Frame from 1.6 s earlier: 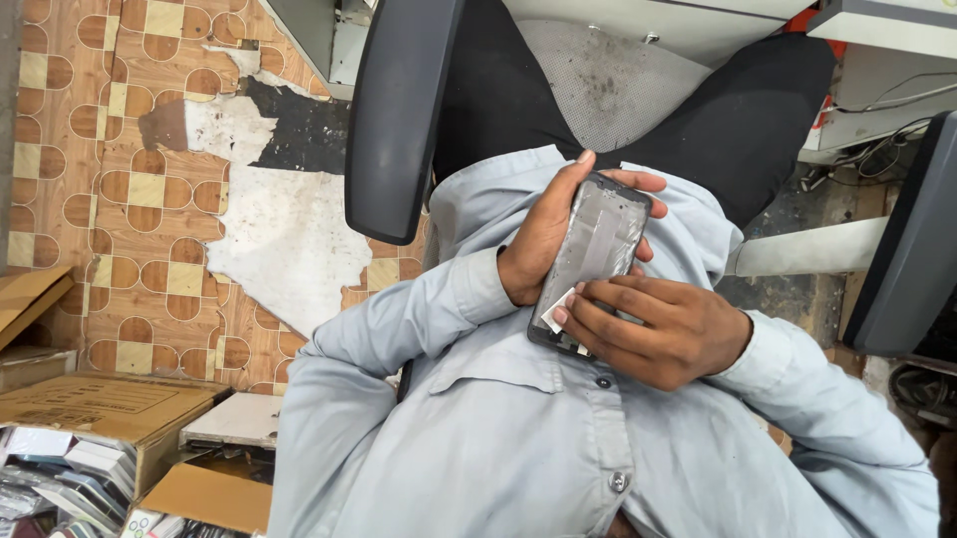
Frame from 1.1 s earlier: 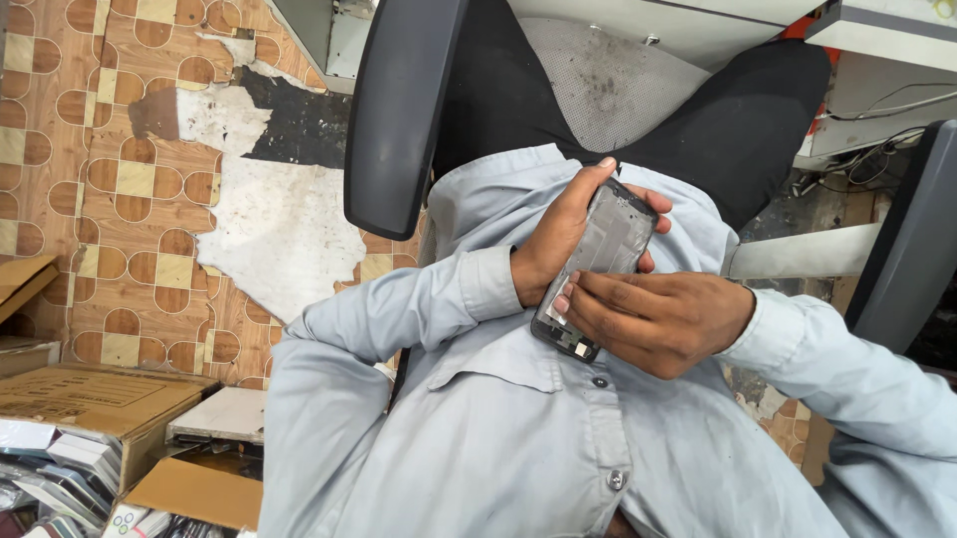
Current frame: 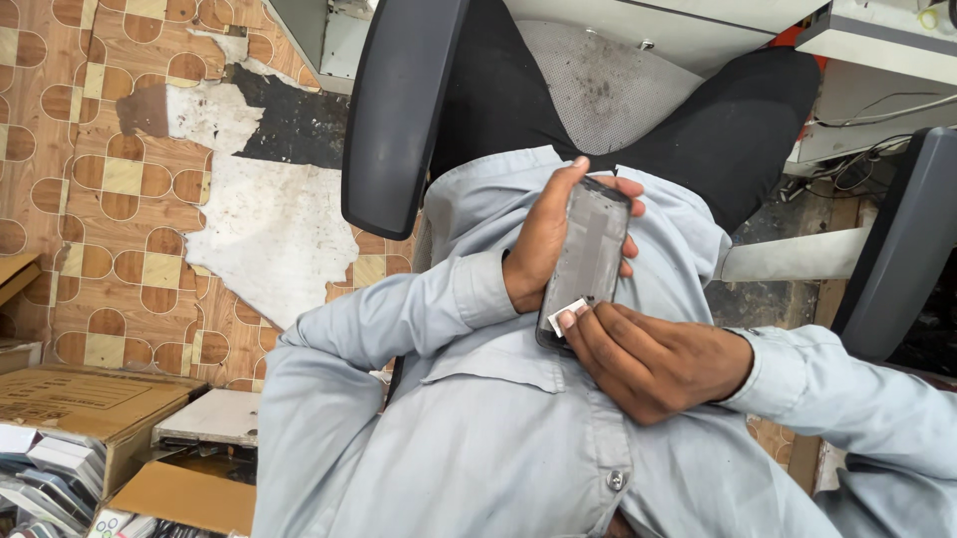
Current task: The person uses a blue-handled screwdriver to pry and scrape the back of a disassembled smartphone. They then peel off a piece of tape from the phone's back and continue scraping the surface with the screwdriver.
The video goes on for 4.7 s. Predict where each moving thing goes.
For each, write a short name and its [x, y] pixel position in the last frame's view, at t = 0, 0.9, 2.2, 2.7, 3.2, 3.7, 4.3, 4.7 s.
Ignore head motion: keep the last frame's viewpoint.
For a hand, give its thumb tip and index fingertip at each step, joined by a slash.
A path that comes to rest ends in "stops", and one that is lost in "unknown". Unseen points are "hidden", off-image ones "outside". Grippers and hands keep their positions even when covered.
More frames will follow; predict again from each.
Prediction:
small silver razor blade: [567, 315] [571, 317] [567, 282] [567, 276] [568, 278] [575, 256] [580, 231] [582, 230]
left hand: [578, 159]/[637, 191] [545, 153]/[608, 171] [542, 154]/[607, 167] [535, 155]/[607, 165] [528, 154]/[614, 163] [526, 160]/[620, 163] [526, 169]/[632, 169] [527, 171]/[633, 171]
right hand: [590, 338]/[569, 315] [599, 334]/[578, 307] [592, 312]/[574, 276] [591, 301]/[573, 267] [586, 297]/[571, 268] [591, 282]/[575, 245] [595, 269]/[580, 228] [596, 266]/[581, 225]

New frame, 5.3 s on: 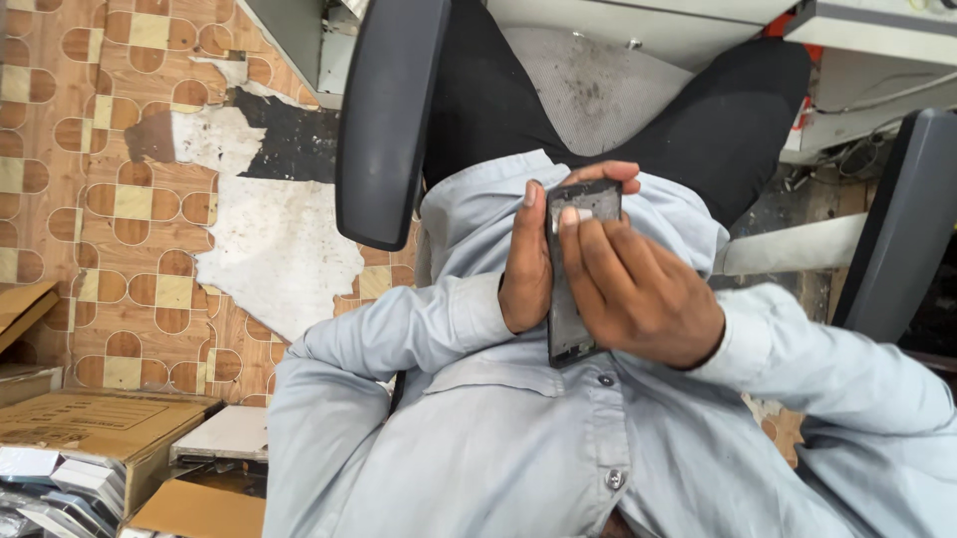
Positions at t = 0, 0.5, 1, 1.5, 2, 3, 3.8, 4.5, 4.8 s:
disassembled black smartphone body: [580, 269] [583, 271] [601, 312] [585, 266] [599, 251] [595, 234] [574, 226] stops
small silver razor blade: [573, 217] hidden hidden hidden hidden [583, 291] [563, 299] stops
left hand: [516, 177]/[623, 170] [501, 170]/[652, 162] [470, 254]/[685, 197] [467, 192]/[624, 132] [573, 401]/[533, 225] [559, 154]/[651, 182] [531, 155]/[611, 168] [530, 153]/[611, 164] [519, 146]/[613, 146]
right hand: [594, 259]/[573, 215] [694, 238]/[697, 220] [776, 286]/[800, 281] [623, 324]/[626, 324] [657, 129]/[632, 151] [613, 308]/[592, 285] [579, 326]/[557, 297] [583, 323]/[559, 294] [586, 325]/[564, 291]

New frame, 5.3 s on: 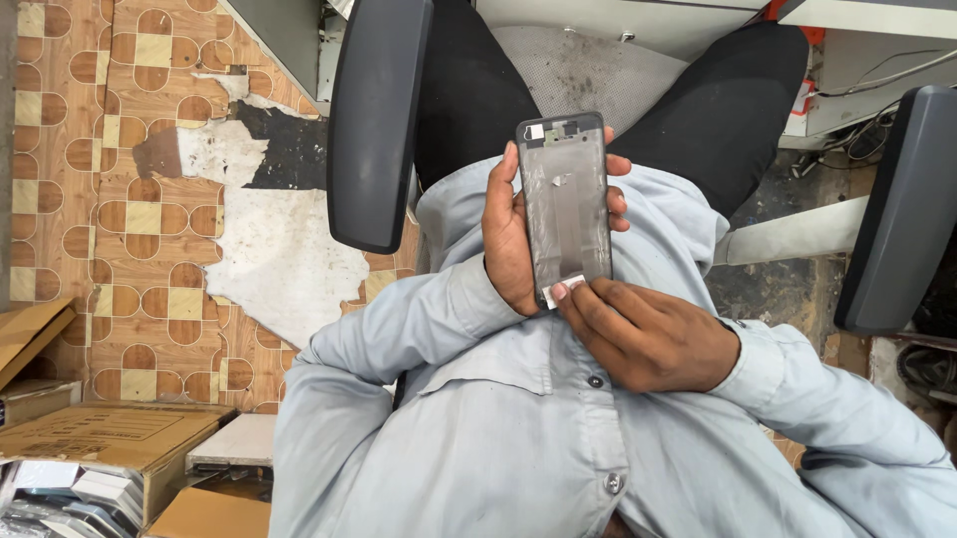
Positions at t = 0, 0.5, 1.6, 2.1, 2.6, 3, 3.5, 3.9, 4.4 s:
small silver razor blade: [564, 288] [565, 285] [567, 267] [567, 246] [567, 250] [568, 235] [569, 209] [565, 225] [560, 240]
left hand: [506, 141]/[605, 129] [504, 144]/[595, 131] [503, 148]/[582, 136] [509, 149]/[591, 134] [512, 153]/[597, 137] [518, 157]/[602, 138] [526, 161]/[609, 147] stops
right hand: [584, 315]/[563, 286] [589, 307]/[566, 276] [590, 291]/[575, 260] [590, 274]/[573, 240] [587, 276]/[567, 242] [586, 265]/[567, 226] [588, 251]/[573, 208] [588, 255]/[569, 219] [587, 263]/[558, 240]

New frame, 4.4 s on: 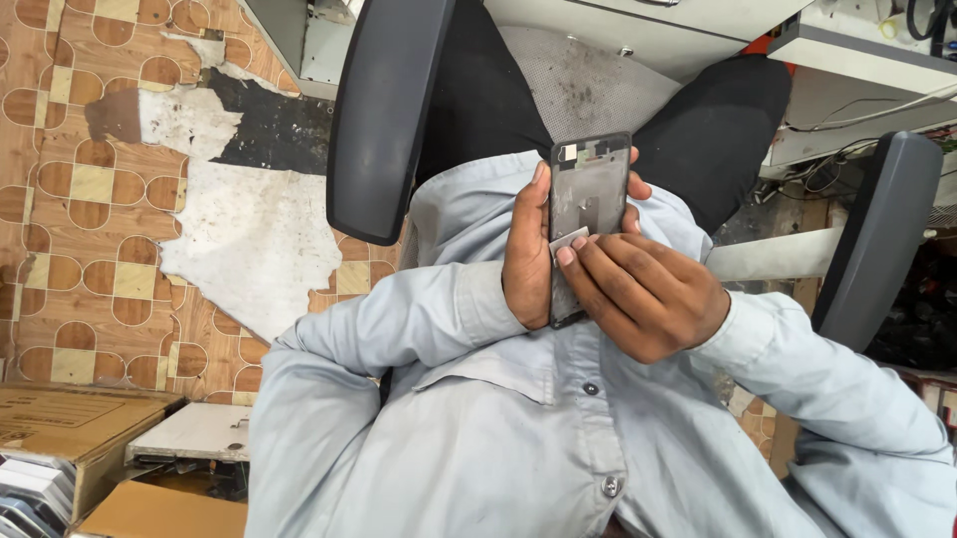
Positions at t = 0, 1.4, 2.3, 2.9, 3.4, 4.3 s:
disassembled black smartphone body: [588, 227] [595, 242] [595, 240] [598, 248] [601, 261] [603, 264]
small silver razor blade: [568, 242] [586, 224] [580, 252] [586, 247] [600, 233] [605, 230]
left hand: [532, 159]/[621, 157] [548, 169]/[628, 145] [551, 167]/[630, 148] [555, 175]/[636, 156] [600, 204]/[644, 192] [590, 212]/[634, 205]
right hand: [591, 268]/[567, 242] [597, 262]/[577, 232] [590, 281]/[571, 253] [597, 275]/[575, 245] [610, 261]/[587, 230] [614, 259]/[597, 230]

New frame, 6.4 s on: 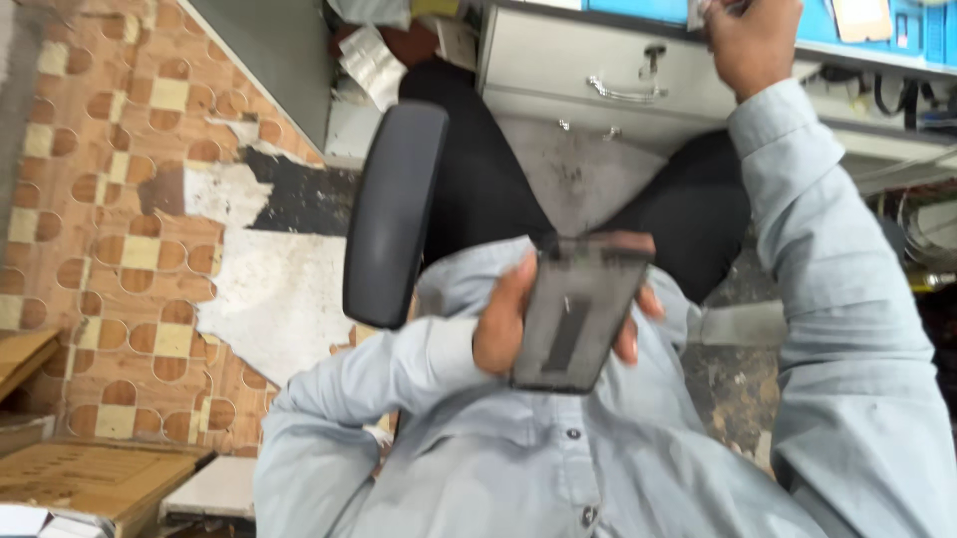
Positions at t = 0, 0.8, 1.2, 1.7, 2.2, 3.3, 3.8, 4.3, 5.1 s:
disassembled black smartphone body: [576, 317] [514, 123] [520, 129] [527, 151] [534, 165] [516, 120] [517, 131] [514, 125] [534, 139]
blue-handled metal pry tool: hidden [743, 15] outside [565, 208] [553, 192] [708, 182] [729, 143] [606, 278] [560, 257]
left hand: [523, 251]/[633, 258] [463, 48]/[562, 65] [468, 51]/[568, 70] [486, 80]/[570, 96] [495, 87]/[575, 111] [456, 42]/[562, 55] [443, 52]/[561, 72] [447, 59]/[554, 89] [475, 72]/[582, 104]

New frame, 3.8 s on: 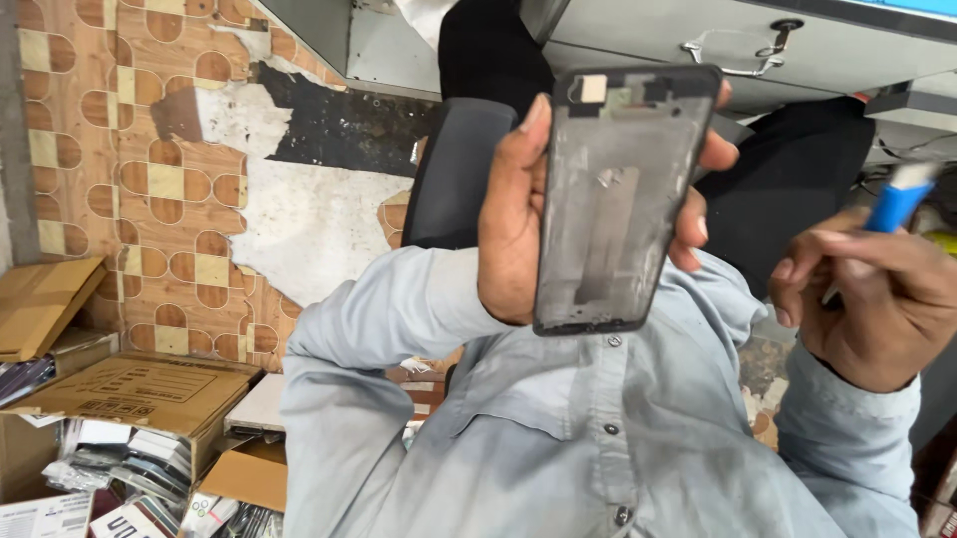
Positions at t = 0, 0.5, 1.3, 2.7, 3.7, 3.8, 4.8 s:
disassembled black smartphone body: [616, 202] [610, 180] [631, 192] [609, 182] [631, 200] [631, 207] [634, 215]
blue-handled metal pry tool: [891, 214] [698, 380] [647, 353] [637, 358] [753, 306] [766, 300] [872, 255]
left hand: [530, 92]/[688, 116] [530, 84]/[671, 132] [562, 94]/[703, 151] [512, 96]/[672, 134] [566, 86]/[713, 125] [567, 91]/[716, 131] [574, 97]/[722, 142]
right hand: [886, 288]/[898, 188] [698, 402]/[681, 346] [619, 354]/[614, 317] [623, 360]/[624, 329] [727, 299]/[745, 263] [743, 292]/[763, 256] [848, 254]/[871, 199]

